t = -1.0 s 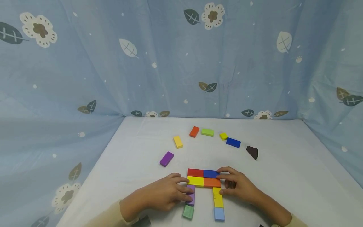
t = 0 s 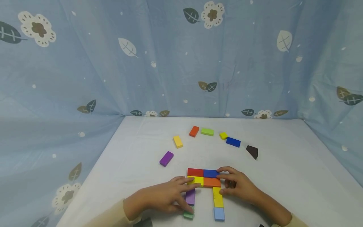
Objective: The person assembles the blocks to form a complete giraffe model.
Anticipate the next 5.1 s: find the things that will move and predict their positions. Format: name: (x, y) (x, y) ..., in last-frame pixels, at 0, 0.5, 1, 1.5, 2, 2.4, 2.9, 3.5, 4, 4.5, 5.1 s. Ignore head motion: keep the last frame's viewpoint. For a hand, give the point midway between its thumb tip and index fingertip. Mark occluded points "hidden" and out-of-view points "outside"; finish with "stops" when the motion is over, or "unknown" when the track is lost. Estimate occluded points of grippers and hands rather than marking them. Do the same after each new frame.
left hand: (188, 215) (189, 215) (190, 218) (190, 216) (190, 215) (192, 190) (191, 183) (189, 189) stops

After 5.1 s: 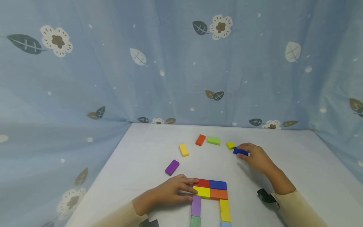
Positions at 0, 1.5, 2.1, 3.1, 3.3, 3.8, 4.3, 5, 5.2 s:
dark blue rectangular block: (241, 152) (239, 158) (240, 162) (237, 173) (236, 174) (235, 177) (234, 182) (232, 187) (232, 187)
right hand: (237, 153) (239, 157) (238, 165) (235, 177) (234, 178) (233, 182) (232, 187) (230, 192) (230, 192)

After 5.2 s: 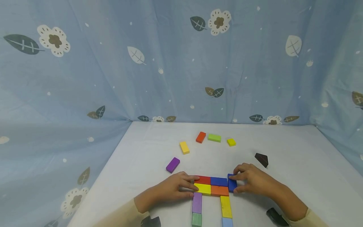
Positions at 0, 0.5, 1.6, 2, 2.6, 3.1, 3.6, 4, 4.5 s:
lime green rectangular block: (214, 137) (214, 137) (214, 137) (214, 137) (214, 137) (214, 138) (217, 141) (219, 143) (222, 144)
right hand: (230, 188) (230, 189) (232, 175) (228, 163) (218, 146) (212, 144) (217, 142) (218, 143) (221, 143)

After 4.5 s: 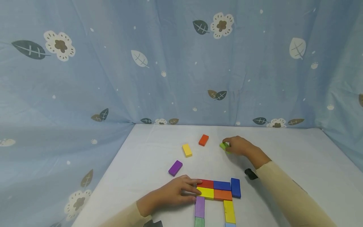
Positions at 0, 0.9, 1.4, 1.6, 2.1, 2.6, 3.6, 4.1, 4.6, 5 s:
lime green rectangular block: (225, 148) (228, 153) (231, 156) (231, 157) (232, 161) (233, 166) (233, 169) stops
right hand: (225, 147) (229, 153) (229, 157) (229, 159) (231, 162) (232, 168) (232, 172) stops

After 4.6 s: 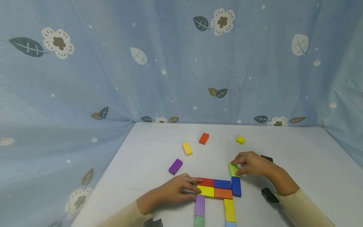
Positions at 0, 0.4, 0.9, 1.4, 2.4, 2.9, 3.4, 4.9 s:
red-orange rectangular block: (204, 138) (204, 138) (204, 138) (204, 138) (204, 138) (204, 139) (206, 139) (220, 145)
right hand: (232, 172) (233, 172) (232, 167) (225, 158) (206, 140) (204, 140) (206, 141) (219, 145)

